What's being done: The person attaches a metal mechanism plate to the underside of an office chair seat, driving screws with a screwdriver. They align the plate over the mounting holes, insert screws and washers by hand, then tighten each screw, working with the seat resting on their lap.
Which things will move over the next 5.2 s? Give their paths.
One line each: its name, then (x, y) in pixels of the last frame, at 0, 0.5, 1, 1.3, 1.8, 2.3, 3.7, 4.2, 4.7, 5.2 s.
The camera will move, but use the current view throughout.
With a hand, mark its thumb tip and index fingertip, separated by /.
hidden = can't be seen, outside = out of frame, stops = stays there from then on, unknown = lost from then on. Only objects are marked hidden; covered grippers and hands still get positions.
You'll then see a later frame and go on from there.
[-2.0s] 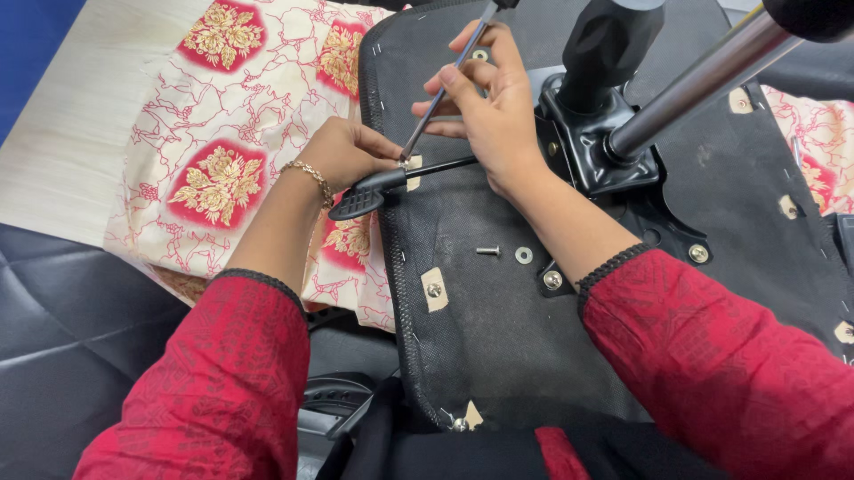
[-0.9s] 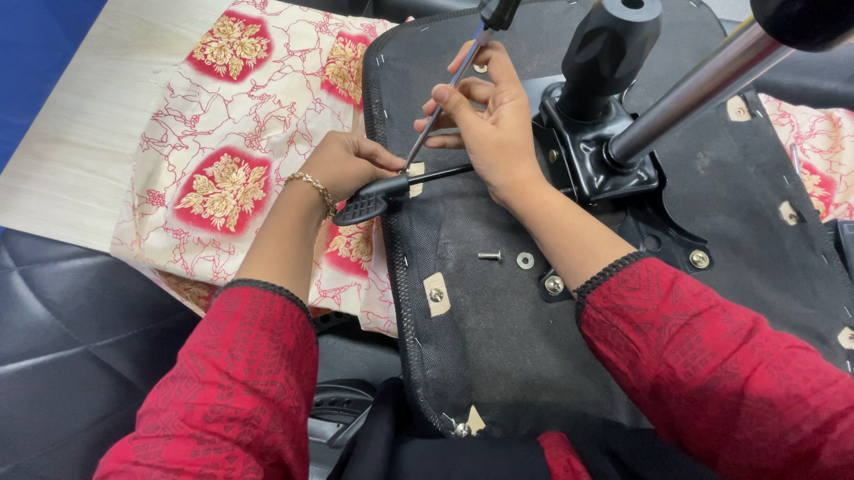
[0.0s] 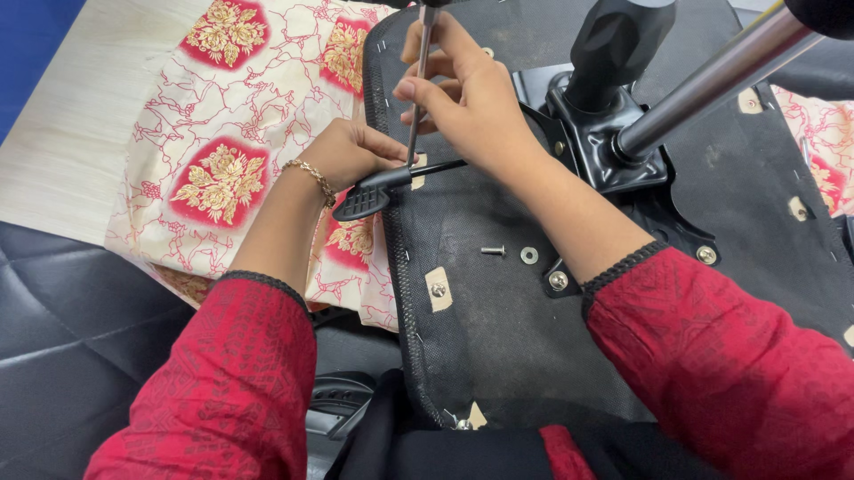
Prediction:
large black-handled screwdriver: (426, 33) (392, 38) (398, 40) (404, 39) (407, 28) (381, 34) (424, 16) (405, 21) (403, 12) (382, 0)
left hand: (399, 169)/(408, 159) (396, 165)/(407, 152) (423, 89)/(402, 40) (414, 56)/(410, 42) (441, 36)/outside (398, 53)/outside (447, 38)/(421, 6) (421, 57)/(406, 50) (409, 52)/(419, 44) (392, 56)/(396, 49)
right hand: (407, 85)/(412, 46) (405, 102)/(392, 88) (406, 95)/(393, 79) (410, 113)/(391, 93) (400, 120)/(403, 108) (395, 118)/(386, 116) (403, 125)/(412, 116) (411, 125)/(405, 107) (412, 107)/(403, 93) (401, 113)/(398, 94)

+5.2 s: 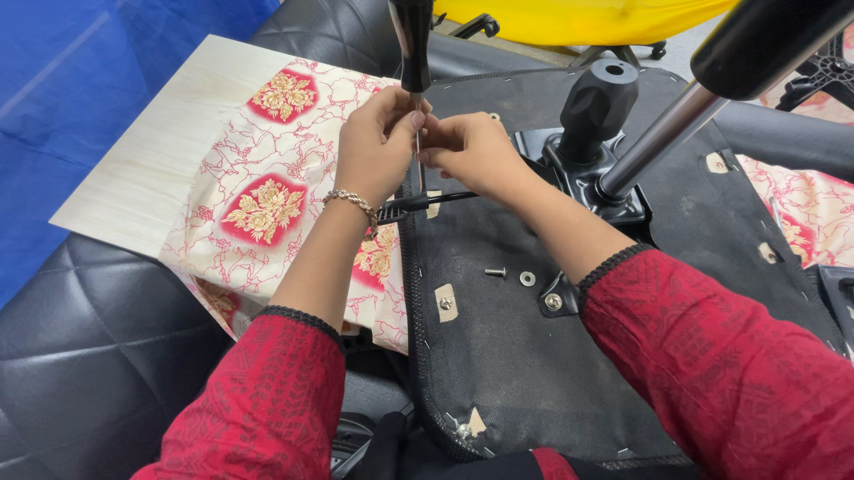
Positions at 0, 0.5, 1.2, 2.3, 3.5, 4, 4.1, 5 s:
large black-handled screwdriver: (416, 80) (412, 84) (426, 85) (432, 96) (431, 101) (449, 106) (446, 104) (430, 99)
left hand: (419, 116)/(423, 112) (423, 118)/(423, 105) (433, 122)/(423, 114) (450, 130)/(439, 124) (435, 137)/(433, 128) (445, 139)/(437, 131) (441, 136)/(439, 127) (429, 129)/(429, 122)
right hand: (422, 157)/(422, 145) (424, 156)/(418, 144) (423, 149)/(417, 140) (433, 158)/(429, 136) (425, 155)/(426, 150) (436, 156)/(448, 151) (435, 163)/(446, 146) (436, 159)/(434, 142)

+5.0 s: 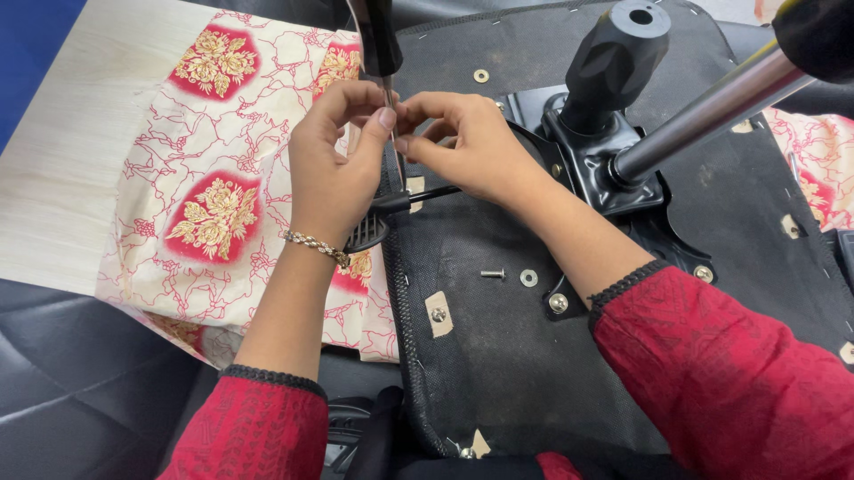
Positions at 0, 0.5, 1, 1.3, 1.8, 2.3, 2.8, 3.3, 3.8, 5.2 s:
large black-handled screwdriver: (383, 67) (379, 67) (371, 79) (380, 77) (380, 77) (365, 72) (356, 73) (389, 54) (454, 43) (454, 53)
silver screw: hidden hidden hidden hidden hidden hidden hidden hidden (415, 184) (402, 200)
left hand: (388, 110)/(386, 100) (386, 118)/(391, 86) (390, 124)/(377, 113) (389, 112)/(390, 99) (389, 117)/(387, 107) (387, 108)/(377, 102) (379, 114)/(376, 94) (337, 104)/(364, 99) (401, 189)/(405, 180) (386, 179)/(389, 171)
right hand: (402, 147)/(397, 122) (399, 148)/(394, 126) (395, 144)/(389, 130) (387, 152)/(387, 113) (383, 152)/(383, 126) (377, 154)/(398, 140) (379, 149)/(403, 142) (398, 136)/(392, 130) (436, 108)/(435, 81) (405, 124)/(431, 108)

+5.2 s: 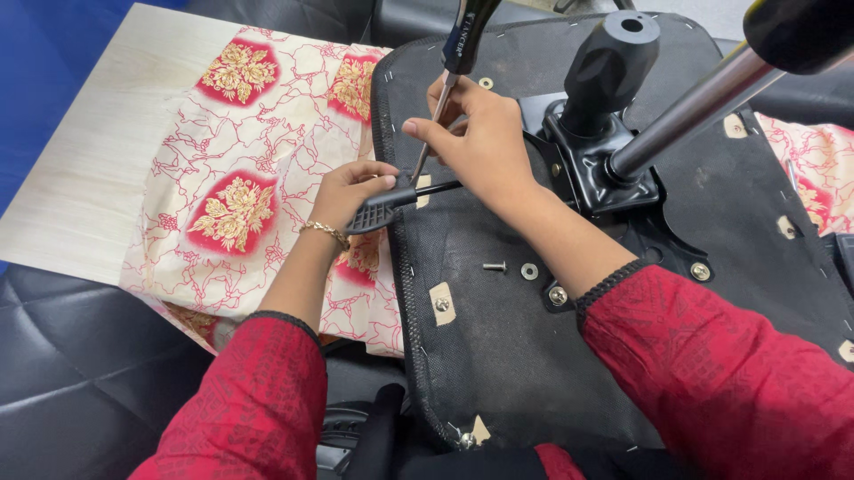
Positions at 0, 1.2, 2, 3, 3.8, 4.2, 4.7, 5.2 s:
large black-handled screwdriver: (458, 61) (615, 237) (721, 318) outside outside outside outside outside
black office chair seat with metal mechanism: (603, 215) (603, 215) (603, 215) (568, 229) (588, 237) (591, 231) (598, 241) (598, 241)
silver screw: (442, 304) (451, 333) hidden (391, 408) (391, 419) (377, 390) (487, 346) outside
left hand: (391, 180)/(394, 173) (460, 350)/(455, 306) (481, 314)/(485, 302) (461, 396)/(386, 397) (468, 412)/(392, 402) (454, 386)/(378, 368) (511, 340)/(499, 332) outside
right hand: (411, 125)/(435, 111) (644, 300)/(604, 297) (757, 365)/(753, 352) outside (836, 373)/outside (829, 389)/outside outside outside

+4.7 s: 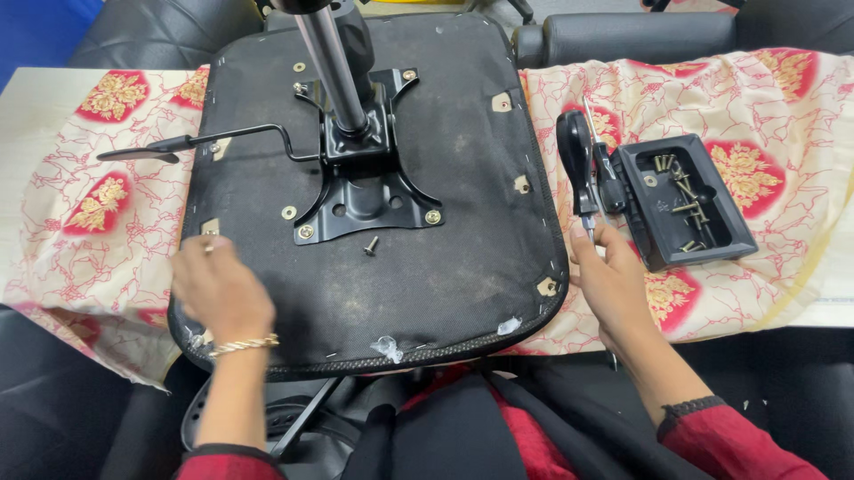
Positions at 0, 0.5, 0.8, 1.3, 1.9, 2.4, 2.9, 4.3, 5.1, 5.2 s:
large black-handled screwdriver: (584, 203) (633, 136) (670, 119) (702, 113) (710, 115) (710, 124) (707, 129) (709, 137) (686, 149) (688, 147)
silver screw: (209, 247) (551, 245) (567, 281) (564, 287) (560, 278) (561, 271) (562, 274) (559, 274) stops
left hand: (222, 239)/(223, 238) (553, 254)/(554, 244) (569, 288)/(556, 277) (561, 296)/(557, 285) (559, 286)/(559, 269) (559, 277)/(559, 266) (565, 283)/(560, 272) (553, 280)/(563, 273) (554, 287)/(551, 281) (554, 288)/(551, 282)
right hand: (580, 232)/(570, 235) (631, 184)/(611, 171) (622, 173)/(624, 151) (628, 187)/(650, 147) (639, 177)/(659, 144) (643, 185)/(663, 155) (644, 192)/(660, 160) (646, 195)/(662, 161) (621, 211)/(644, 177) (622, 212)/(647, 176)

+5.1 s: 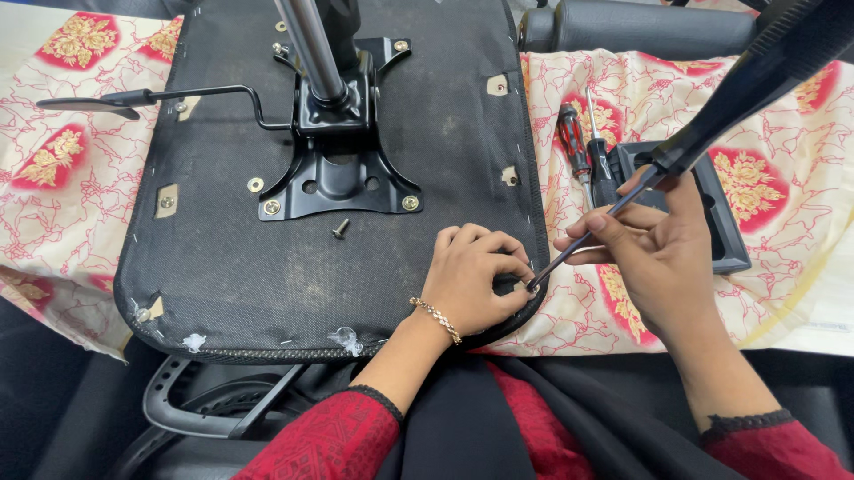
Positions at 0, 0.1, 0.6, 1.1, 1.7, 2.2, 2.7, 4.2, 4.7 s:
large black-handled screwdriver: (677, 155) (679, 153) (665, 152) (619, 159) (660, 184) (654, 176) (658, 184) (670, 186) (669, 192)
left hand: (525, 292)/(523, 285) (525, 293)/(523, 286) (526, 291)/(524, 284) (526, 294)/(528, 282) (530, 296)/(536, 285) (542, 303)/(531, 285) stops
right hand: (601, 218)/(629, 182) (602, 218)/(631, 181) (592, 225)/(607, 177) (576, 244)/(572, 212) (577, 253)/(583, 227) (571, 258)/(568, 251) (564, 268)/(571, 260) (565, 257)/(565, 242) (573, 261)/(563, 256)

